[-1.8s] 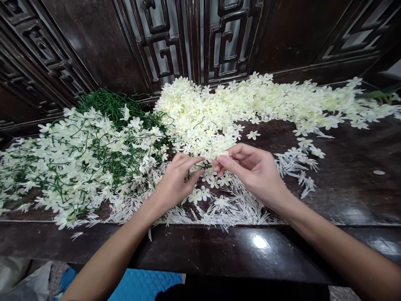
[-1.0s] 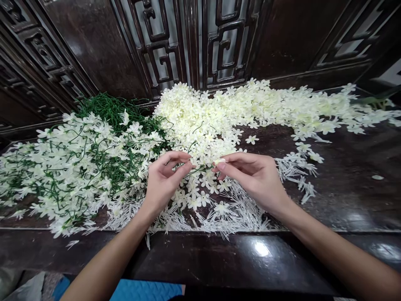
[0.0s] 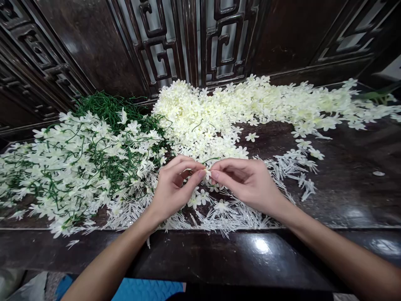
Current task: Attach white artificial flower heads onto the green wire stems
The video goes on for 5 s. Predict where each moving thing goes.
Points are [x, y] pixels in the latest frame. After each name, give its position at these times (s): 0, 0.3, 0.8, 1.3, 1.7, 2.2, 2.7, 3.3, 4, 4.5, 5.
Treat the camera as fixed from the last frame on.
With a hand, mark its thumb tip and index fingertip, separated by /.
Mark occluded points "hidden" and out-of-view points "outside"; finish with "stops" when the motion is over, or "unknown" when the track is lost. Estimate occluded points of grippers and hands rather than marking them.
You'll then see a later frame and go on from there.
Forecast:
green wire stem: [210, 161] [210, 161] [204, 169] [205, 169] [203, 170] [203, 170] [202, 170] [202, 175] [201, 167] [192, 169] [196, 167]
white artificial flower head: [208, 173] [210, 173] [215, 165] [214, 170] [210, 173] [210, 177] [209, 181] [210, 184] [210, 170] hidden hidden
left hand: [206, 174]/[210, 170] [206, 175]/[210, 172] [200, 168]/[203, 168] [205, 170]/[205, 174] [205, 176]/[215, 177] [207, 176]/[212, 185] [206, 177]/[208, 190] [205, 181]/[211, 187] [202, 172]/[209, 174] [181, 156]/[172, 144] [196, 168]/[200, 157]
right hand: [210, 180]/[206, 177] [208, 184]/[204, 169] [216, 167]/[215, 170] [214, 169]/[214, 174] [212, 175]/[211, 179] [213, 176]/[209, 182] [216, 182]/[203, 183] [216, 184]/[209, 185] [213, 180]/[210, 172] [218, 172]/[217, 175] [209, 192]/[213, 186]

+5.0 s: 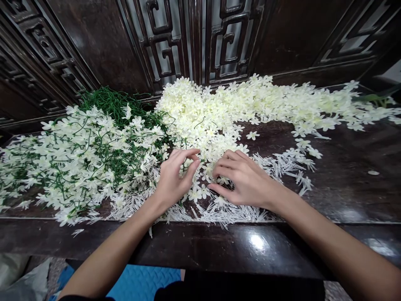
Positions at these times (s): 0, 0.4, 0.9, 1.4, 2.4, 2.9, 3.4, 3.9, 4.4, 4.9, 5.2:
green wire stem: [198, 162] [202, 163] [205, 165] [205, 165] [186, 153] [190, 166] [193, 155] [190, 161] [196, 152] stops
left hand: [198, 163]/[202, 153] [205, 175]/[214, 162] [208, 177]/[217, 171] [209, 177]/[216, 172] [193, 160]/[194, 135] [205, 169]/[206, 143] [207, 169]/[209, 152] [202, 164]/[205, 151] [208, 170]/[212, 156] stops
right hand: [210, 186]/[213, 181] [214, 194]/[214, 197] [218, 176]/[215, 178] [222, 162]/[217, 163] [211, 174]/[206, 168] [214, 166]/[209, 161] [215, 168]/[211, 160] [213, 172]/[207, 168] [216, 172]/[212, 168] stops

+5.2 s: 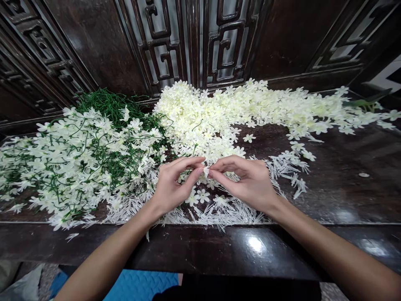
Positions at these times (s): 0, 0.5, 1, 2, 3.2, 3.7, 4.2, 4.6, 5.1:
green wire stem: [193, 155] [193, 154] [185, 165] [190, 168] [200, 167] [199, 168] [201, 170] stops
white artificial flower head: [206, 171] [206, 170] [213, 162] [211, 168] stops
left hand: [204, 171]/[210, 160] [203, 172]/[210, 161] [199, 166]/[197, 148] [203, 169]/[206, 169] [207, 174]/[211, 175] [202, 169]/[204, 156] [208, 178]/[212, 168] [198, 168]/[205, 166] [202, 173]/[209, 170]

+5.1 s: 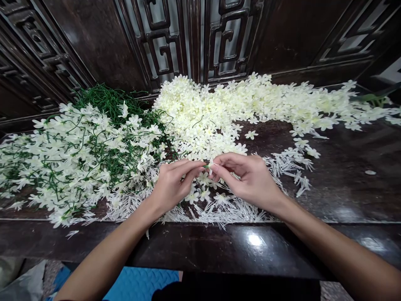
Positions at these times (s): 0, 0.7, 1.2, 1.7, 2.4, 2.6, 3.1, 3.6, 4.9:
green wire stem: [204, 167] [205, 170] [206, 170] [206, 171] [206, 172] [205, 173] [205, 175] [204, 174] [185, 165]
white artificial flower head: [211, 168] [211, 171] [212, 171] [212, 172] [210, 176] [210, 177] [209, 177] [207, 173] hidden
left hand: [202, 171]/[209, 168] [205, 173]/[208, 181] [207, 173]/[209, 180] [208, 172]/[211, 179] [208, 176]/[210, 182] [208, 177]/[210, 182] [205, 176]/[210, 181] [201, 172]/[206, 173] [114, 126]/[45, 99]
right hand: [213, 170]/[208, 172] [218, 172]/[208, 173] [218, 171]/[209, 172] [219, 171]/[207, 175] [220, 175]/[202, 176] [221, 176]/[203, 177] [220, 174]/[205, 177] [213, 174]/[204, 175] [196, 141]/[179, 137]

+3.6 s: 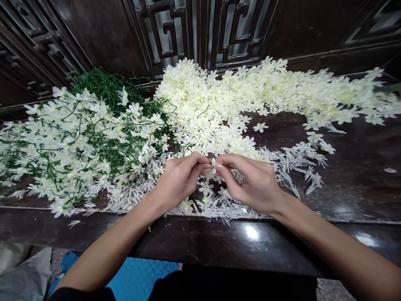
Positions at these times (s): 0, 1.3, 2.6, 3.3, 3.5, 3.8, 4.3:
green wire stem: [207, 167] [188, 157] hidden hidden hidden hidden hidden
white artificial flower head: hidden hidden [211, 157] [200, 149] [203, 150] [199, 152] [203, 155]
left hand: [206, 165]/[211, 167] [110, 112]/[27, 77] [212, 164]/[215, 153] [201, 152]/[206, 146] [204, 156]/[206, 149] [202, 156]/[202, 150] [205, 160]/[208, 150]
right hand: [219, 168]/[210, 169] [201, 133]/[182, 128] [210, 161]/[209, 157] [226, 198]/[221, 194] [223, 172]/[219, 173] [225, 214]/[219, 203] [222, 209]/[221, 200]

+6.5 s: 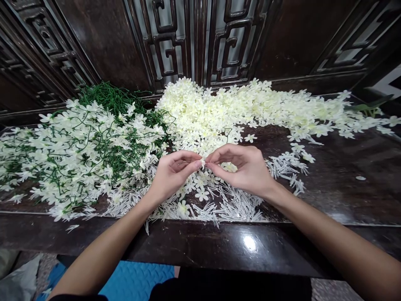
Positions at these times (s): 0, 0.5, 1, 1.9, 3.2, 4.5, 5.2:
green wire stem: hidden hidden hidden [202, 151] [205, 151] [201, 160] [205, 161]
white artificial flower head: [203, 163] [203, 164] [201, 165] [218, 150] [220, 146] [214, 153] [213, 154]
left hand: [202, 165]/[205, 160] [204, 167]/[207, 161] [202, 168]/[203, 158] [192, 157]/[188, 150] [195, 156]/[195, 145] [195, 168]/[190, 173] [200, 167]/[207, 170]
right hand: [209, 167]/[209, 165] [209, 165]/[216, 166] [201, 170]/[197, 164] [219, 150]/[215, 148] [219, 149]/[216, 144] [211, 154]/[208, 152] [211, 157]/[208, 155]

